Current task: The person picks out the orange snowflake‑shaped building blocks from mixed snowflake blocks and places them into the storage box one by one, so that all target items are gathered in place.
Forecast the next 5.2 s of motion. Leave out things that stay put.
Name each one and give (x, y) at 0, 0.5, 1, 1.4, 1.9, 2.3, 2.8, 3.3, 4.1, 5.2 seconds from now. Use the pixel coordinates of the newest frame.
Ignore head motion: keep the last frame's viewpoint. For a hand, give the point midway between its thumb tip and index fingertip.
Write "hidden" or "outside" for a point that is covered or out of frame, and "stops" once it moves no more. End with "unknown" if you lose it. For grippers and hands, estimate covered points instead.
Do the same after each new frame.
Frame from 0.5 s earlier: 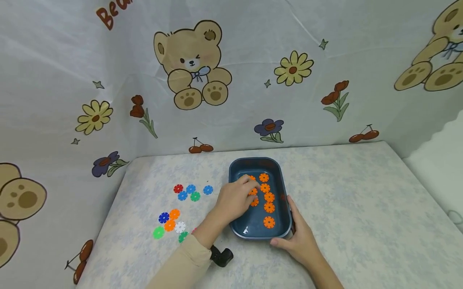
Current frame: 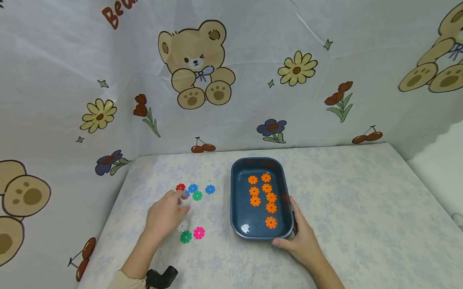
orange snowflake block: (177, 213) (177, 212) (179, 210) (214, 199) (255, 202) (257, 211) stops
orange snowflake block: (173, 224) (173, 224) (173, 224) (173, 224) (173, 224) (173, 224) (173, 224) (173, 224) (171, 223) (229, 212)
left hand: (192, 205) (179, 216) (183, 214) (220, 203) (262, 206) (263, 215) (262, 212) (237, 199) (174, 226) (235, 215)

